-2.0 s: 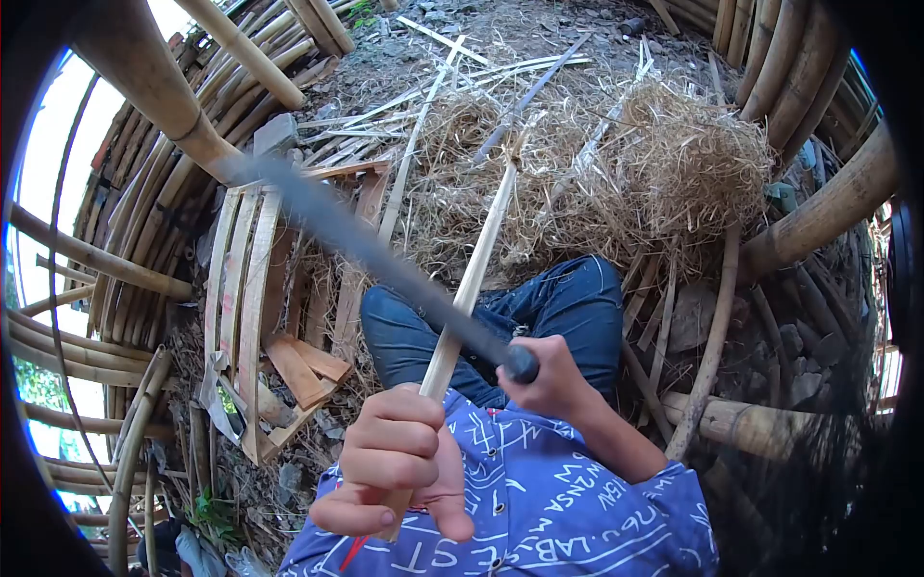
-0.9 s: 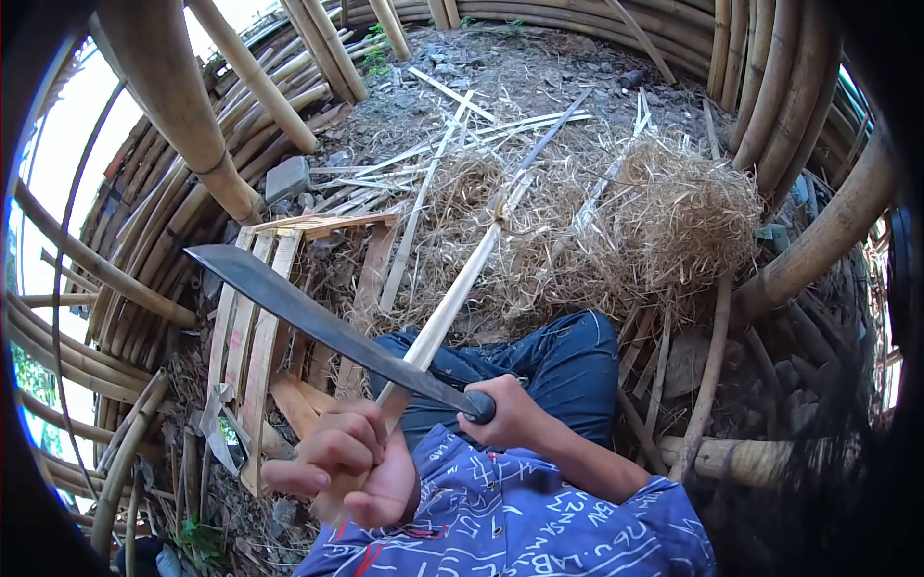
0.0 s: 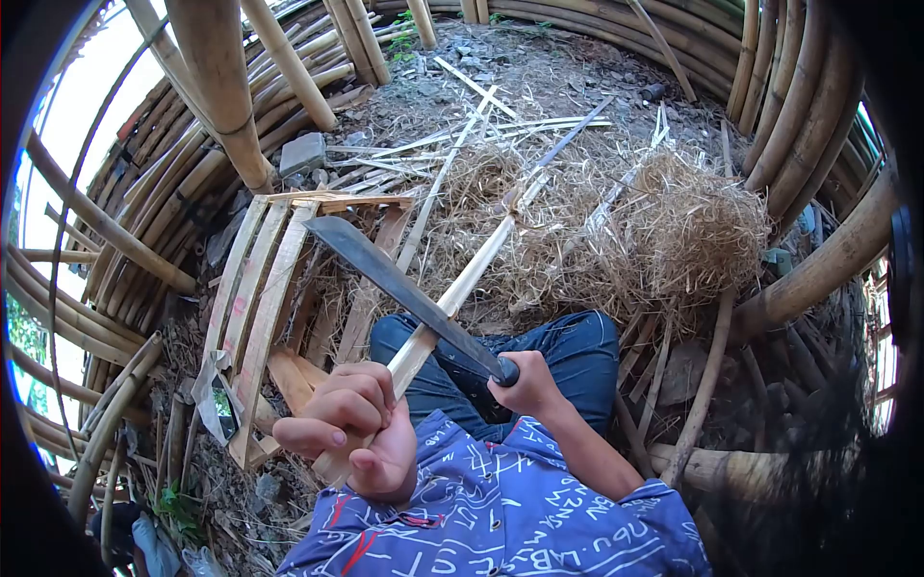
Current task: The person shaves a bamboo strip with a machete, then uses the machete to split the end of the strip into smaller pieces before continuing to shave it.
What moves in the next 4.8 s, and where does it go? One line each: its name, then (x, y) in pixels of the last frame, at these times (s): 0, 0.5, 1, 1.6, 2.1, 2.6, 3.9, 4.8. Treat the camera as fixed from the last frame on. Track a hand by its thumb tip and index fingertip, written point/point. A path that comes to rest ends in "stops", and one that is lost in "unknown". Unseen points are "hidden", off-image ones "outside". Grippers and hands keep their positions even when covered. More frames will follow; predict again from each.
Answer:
machete with dark handle: (413, 299) (428, 293) (427, 284) (423, 259) (457, 268) (419, 233) (435, 215) (433, 216)
pale flat bamboo strip: (443, 310) (436, 313) (438, 312) (443, 294) (408, 277) (443, 296) (445, 276) (466, 266)
left hand: (363, 461)/(328, 422) (356, 460)/(320, 418) (377, 458)/(329, 417) (367, 460)/(331, 424) (301, 414)/(278, 380) (371, 461)/(334, 422) (360, 455)/(321, 415) (357, 437)/(321, 404)
right hand: (491, 376)/(497, 372) (501, 367)/(507, 365) (496, 370)/(505, 366) (492, 344)/(501, 345) (508, 348)/(516, 348) (492, 321)/(502, 322) (498, 296)/(506, 296) (491, 312)/(503, 315)

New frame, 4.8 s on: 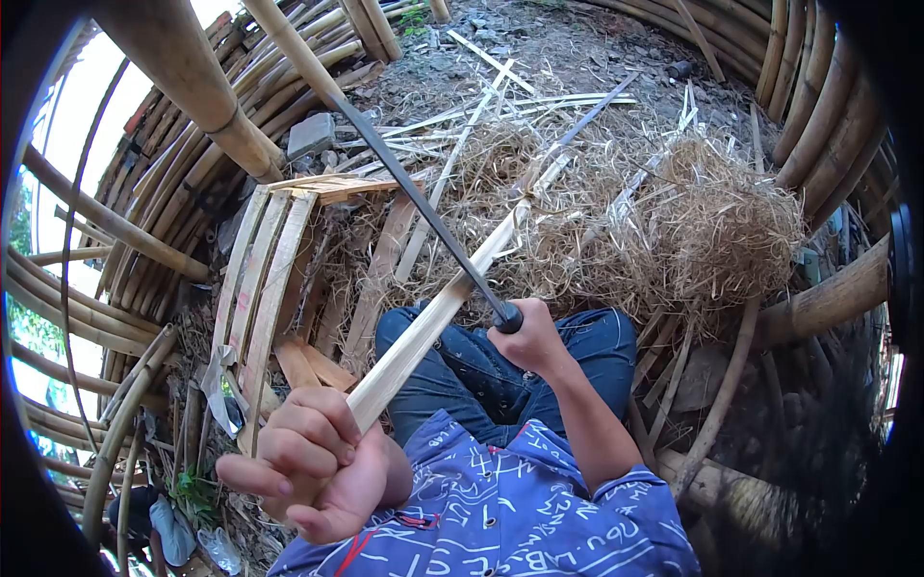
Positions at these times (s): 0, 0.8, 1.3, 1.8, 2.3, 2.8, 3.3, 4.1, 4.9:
machete with dark handle: (430, 215) (471, 238) (455, 205) (466, 212) (471, 232) (378, 220) (473, 208) (437, 231) (419, 227)
pale flat bamboo strip: (437, 314) (412, 280) (435, 298) (414, 290) (389, 278) (402, 294) (401, 284) (378, 310) (368, 307)
left hand: (300, 521)/(276, 470) (195, 444)/(212, 415) (252, 490)/(261, 445) (220, 460)/(236, 426) (177, 406)/(199, 387) (219, 457)/(233, 425) (211, 440)/(223, 410) (211, 447)/(218, 420) (189, 460)/(195, 424)
right hand: (494, 323)/(507, 327) (512, 323)/(520, 323) (505, 306)/(512, 308) (501, 301)/(510, 304) (510, 313)/(518, 316) (476, 299)/(481, 296) (516, 302)/(526, 305) (497, 307)/(502, 308) (498, 297)/(504, 300)

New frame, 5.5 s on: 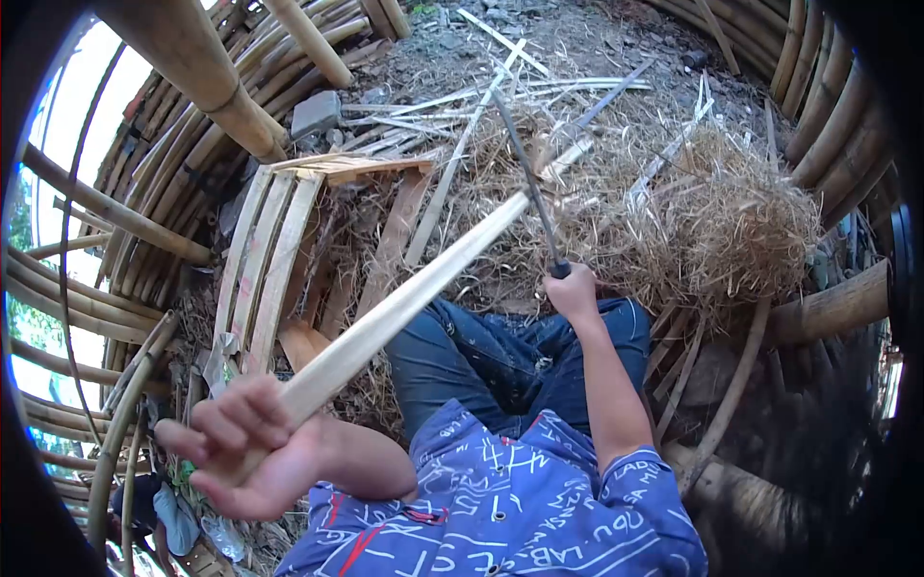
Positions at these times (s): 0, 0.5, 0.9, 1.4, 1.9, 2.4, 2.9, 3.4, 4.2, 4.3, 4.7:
machete with dark handle: (531, 185) (523, 192) (484, 232) (554, 226) (511, 240) (350, 321) (544, 277) (534, 318) (574, 251) (534, 251) (346, 343)
pale flat bamboo strip: (416, 293) (401, 331) (377, 354) (360, 362) (362, 350) (430, 394) (422, 411) (453, 385) (425, 371) (427, 362) (404, 324)
left hand: (187, 479)/(198, 436) (188, 538)/(183, 488) (215, 564)/(167, 496) (244, 456)/(212, 375) (291, 440)/(287, 413) (405, 494)/(385, 482) (414, 519)/(396, 503) (423, 521)/(425, 508) (402, 508)/(392, 490) (395, 495)/(381, 474) (319, 431)/(309, 410)
right hand: (547, 277)/(552, 281) (546, 283)/(551, 285) (525, 343)/(533, 341) (549, 362)/(557, 368) (525, 380)/(538, 385) (481, 440)/(498, 439) (568, 366)/(578, 371) (544, 396)/(563, 399) (575, 339)/(581, 345) (555, 361)/(562, 365) (464, 429)/(481, 417)

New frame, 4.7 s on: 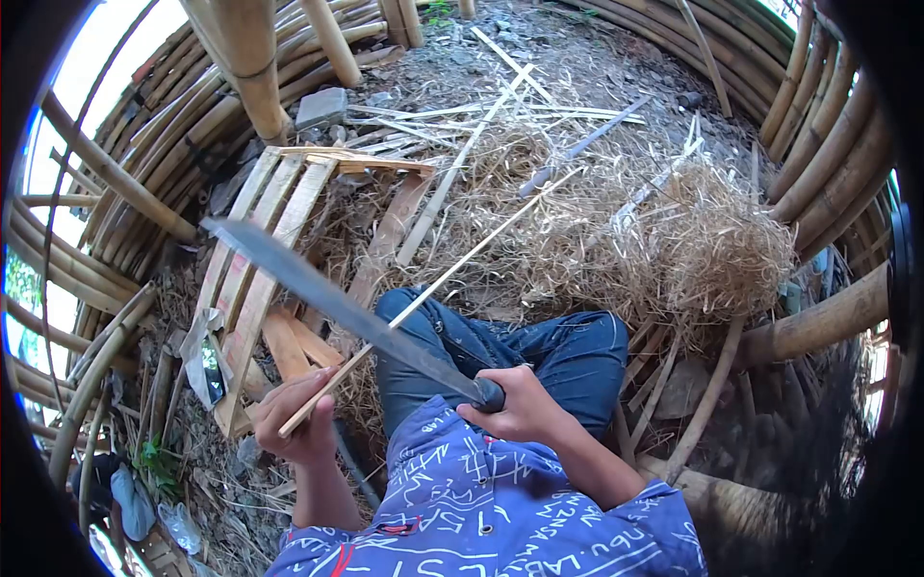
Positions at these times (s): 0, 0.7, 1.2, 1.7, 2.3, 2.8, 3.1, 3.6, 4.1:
machete with dark handle: (354, 316) (371, 276) (322, 368) (371, 352) (538, 252) (493, 234) (383, 235) (343, 308) (492, 261)
pale flat bamboo strip: (430, 290) (442, 338) (480, 345) (474, 349) (453, 299) (440, 295) (463, 299) (499, 323) (505, 327)
left hand: (333, 390)/(319, 372) (390, 419)/(364, 406) (429, 450)/(404, 439) (431, 458)/(407, 446) (370, 411)/(344, 399) (325, 388)/(313, 392) (339, 390)/(310, 394) (432, 440)/(374, 438) (453, 448)/(407, 463)
right hand: (465, 409)/(480, 399) (450, 439)/(476, 431) (499, 441)/(511, 430) (524, 418)/(534, 412) (543, 333)/(550, 344) (506, 355)/(521, 364) (461, 390)/(481, 388) (472, 419)/(495, 412) (517, 375)/(544, 382)

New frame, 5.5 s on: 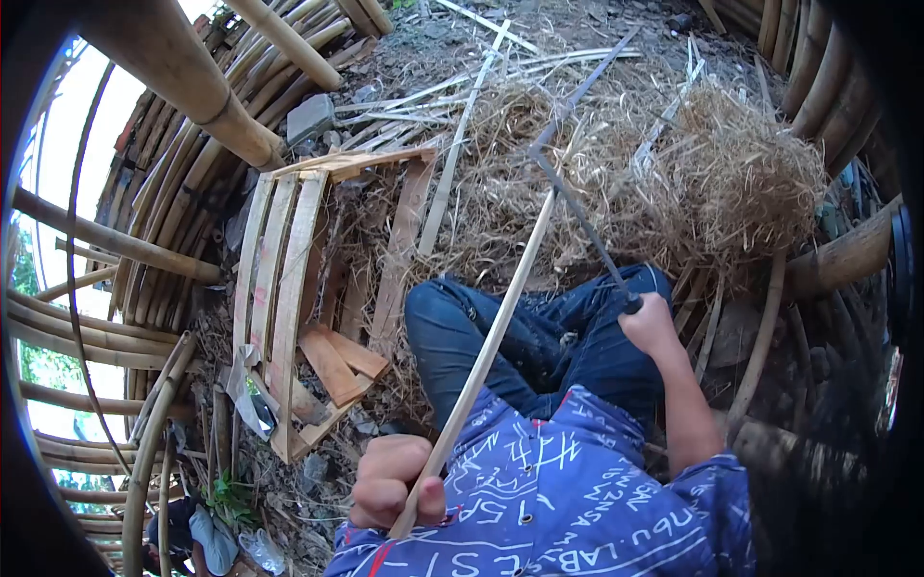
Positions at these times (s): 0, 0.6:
machete with dark handle: (586, 228) (449, 266)
pale flat bamboo strip: (498, 327) (495, 293)
left hand: (446, 473)/(401, 477) (391, 437)/(360, 445)
right hand: (618, 315)/(622, 317) (559, 336)/(574, 328)

